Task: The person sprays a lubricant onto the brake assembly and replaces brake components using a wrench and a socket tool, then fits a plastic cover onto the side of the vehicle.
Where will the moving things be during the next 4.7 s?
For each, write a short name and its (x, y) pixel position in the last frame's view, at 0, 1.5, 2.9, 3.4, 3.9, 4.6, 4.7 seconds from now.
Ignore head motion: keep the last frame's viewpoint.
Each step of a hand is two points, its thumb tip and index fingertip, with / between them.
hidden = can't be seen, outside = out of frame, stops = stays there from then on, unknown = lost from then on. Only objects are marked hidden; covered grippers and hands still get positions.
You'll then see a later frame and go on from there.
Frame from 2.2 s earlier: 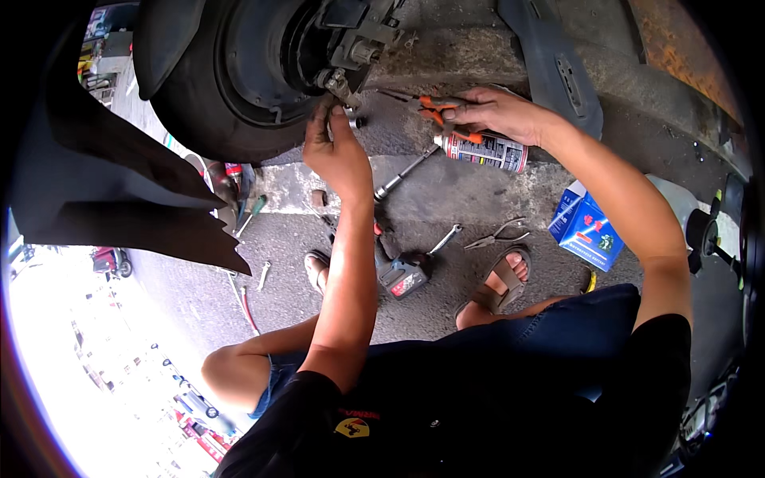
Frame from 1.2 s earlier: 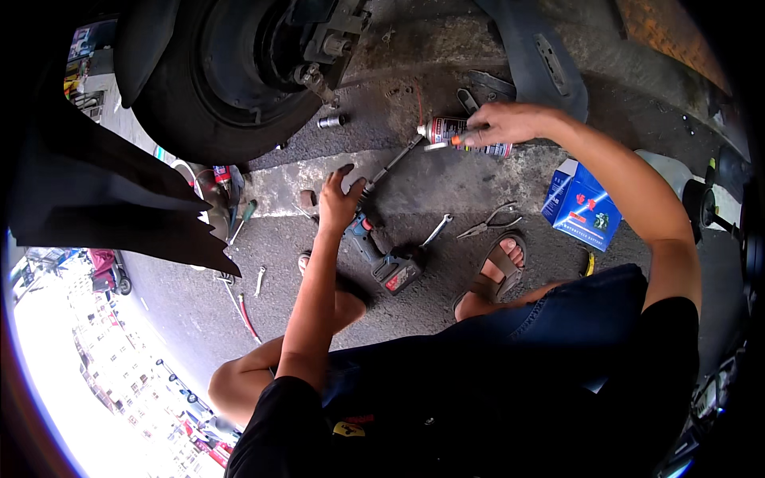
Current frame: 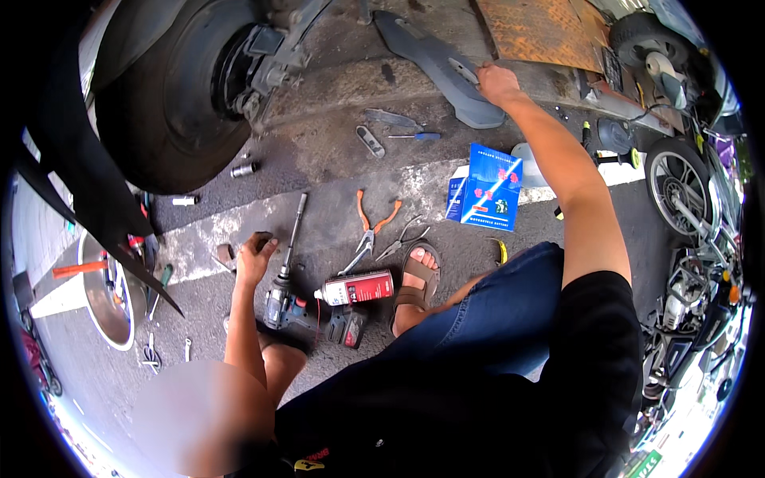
left hand: (275, 242)/(271, 238) (129, 295)/(142, 277) (253, 146)/(239, 141) (272, 120)/(256, 119) (267, 125)/(255, 122) (276, 119)/(263, 117) (279, 116)/(266, 115)
right hand: (479, 86)/(478, 81) (406, 186)/(391, 166) (276, 91)/(286, 97) (281, 97)/(287, 93) (277, 88)/(276, 91) (280, 81)/(279, 87) (282, 83)/(281, 85)

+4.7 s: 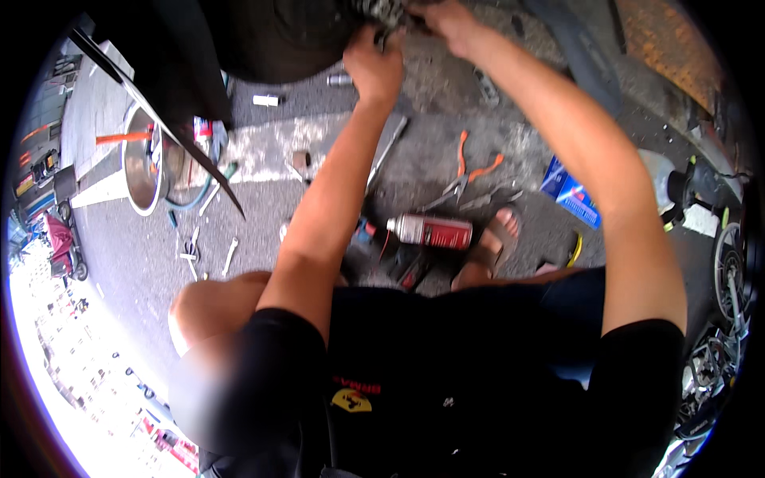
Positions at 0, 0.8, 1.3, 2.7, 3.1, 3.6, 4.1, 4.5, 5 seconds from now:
red and white spray can: (433, 232) (433, 232) (433, 232) (484, 80) (526, 80) stops
left hand: (396, 34)/(381, 30) (377, 153)/(365, 148) (371, 188)/(363, 176) (337, 159)/(332, 160) (382, 71)/(388, 81) (386, 44)/(395, 41) (359, 44)/(382, 37) (358, 44)/(366, 37) (379, 47)/(370, 32)
right hand: (402, 3)/(400, 5) (483, 102)/(492, 89) (551, 60)/(556, 53) (492, 105)/(501, 61) (545, 65)/(542, 37) (393, 43)/(398, 17) (383, 47)/(403, 33) (376, 51)/(388, 26) (386, 39)/(391, 30)

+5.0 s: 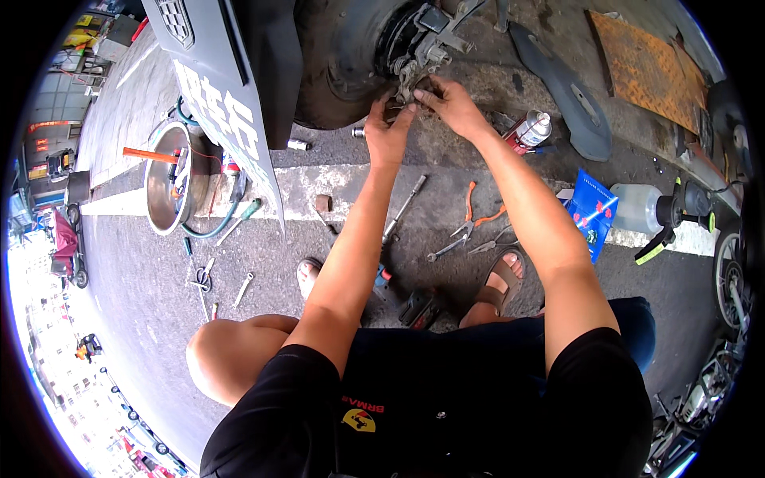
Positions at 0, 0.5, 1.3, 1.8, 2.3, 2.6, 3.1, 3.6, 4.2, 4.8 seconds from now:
cordless impact wrench with extension: (390, 282) (390, 282) (390, 282) (390, 282) (390, 282) (390, 282) (390, 282) (390, 282) (371, 286) (354, 317)
left hand: (405, 104)/(397, 90) (410, 103)/(394, 94) (422, 102)/(407, 101) (424, 94)/(412, 91) (410, 96)/(404, 88) (399, 98)/(401, 102) (386, 115)/(386, 114) (389, 120)/(377, 106) (397, 236)/(384, 221) (334, 299)/(331, 288)
right hand: (411, 97)/(414, 89) (419, 71)/(417, 71) (424, 71)/(423, 72) (423, 74)/(421, 74) (410, 84)/(436, 68) (397, 96)/(421, 74) (402, 108)/(413, 92) (405, 100)/(416, 80) (417, 85)/(438, 69) (470, 171)/(480, 154)

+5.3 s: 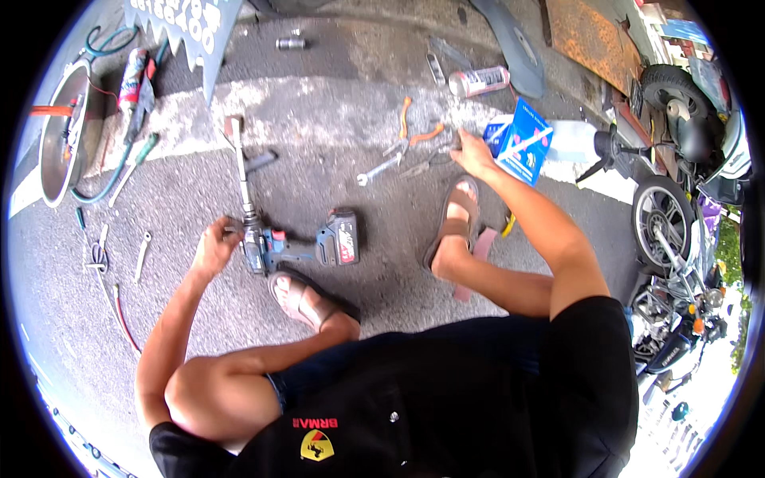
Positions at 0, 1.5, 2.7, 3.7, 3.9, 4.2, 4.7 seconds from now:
red and white spray can: (480, 81) (439, 69) (442, 61) (445, 60) (445, 60) (446, 59) (455, 57)
cordless impact wrench with extension: (285, 247) (337, 223) stops
small metal brake part: hidden (326, 116) (309, 115) (321, 13) stops
left hand: (239, 235)/(238, 230) (328, 121)/(329, 112) (313, 116)/(311, 110) (332, 6)/(326, 1) (331, 5)/(327, 0) (330, 5)/(326, 0) (322, 7)/(325, 1)
right hand: (450, 150)/(458, 129) (431, 80)/(455, 58) (414, 39)/(429, 11) (408, 41)/(422, 11) (405, 39)/(419, 12) (404, 40)/(417, 12) (408, 37)/(423, 10)

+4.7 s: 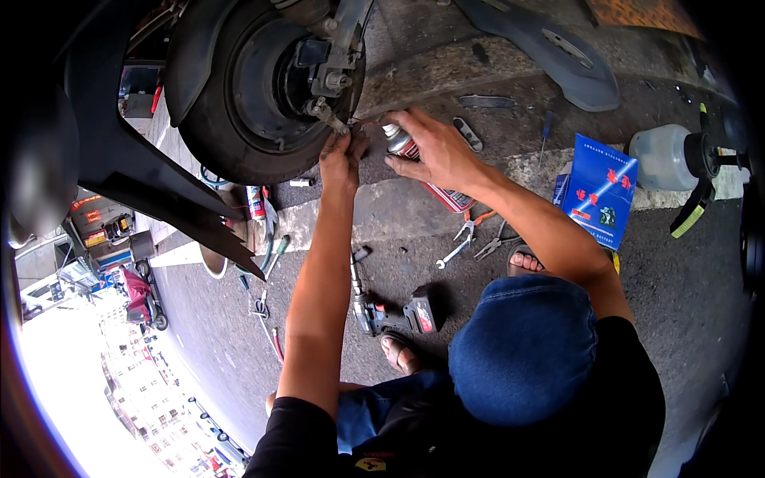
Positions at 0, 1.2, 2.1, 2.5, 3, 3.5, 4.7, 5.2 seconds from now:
red and white spray can: (427, 167) (501, 180) stops
small metal brake part: (353, 136) (405, 213) (355, 134) (353, 125) (360, 118) (363, 113) hidden hidden
left hand: (346, 132)/(348, 121) (413, 215)/(410, 207) (363, 124)/(347, 125) (366, 120)/(350, 120) (371, 119)/(357, 119) (372, 115)/(360, 113) (367, 101)/(359, 100) (439, 253)/(436, 242)
right hand: (391, 159)/(393, 119) (435, 129)/(443, 106) (367, 75)/(369, 72) (372, 72)/(370, 69) (374, 68)/(371, 65) (376, 67)/(371, 67) (362, 99)/(382, 64) (357, 111)/(371, 72)

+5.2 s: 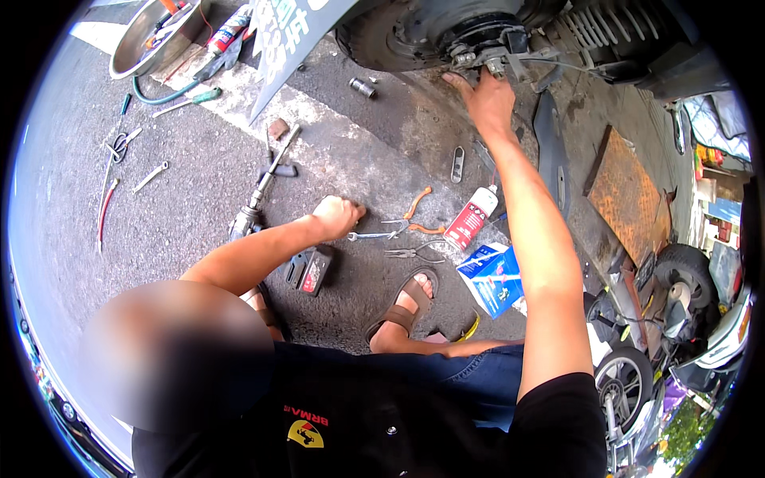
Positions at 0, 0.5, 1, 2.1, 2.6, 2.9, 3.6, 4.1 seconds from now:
left hand: (352, 224)/(354, 212) (376, 223)/(374, 213) (433, 69)/(436, 69) (441, 75)/(443, 76) (443, 75)/(444, 76) (445, 76)/(445, 75) (446, 78)/(439, 70) (440, 83)/(436, 79)

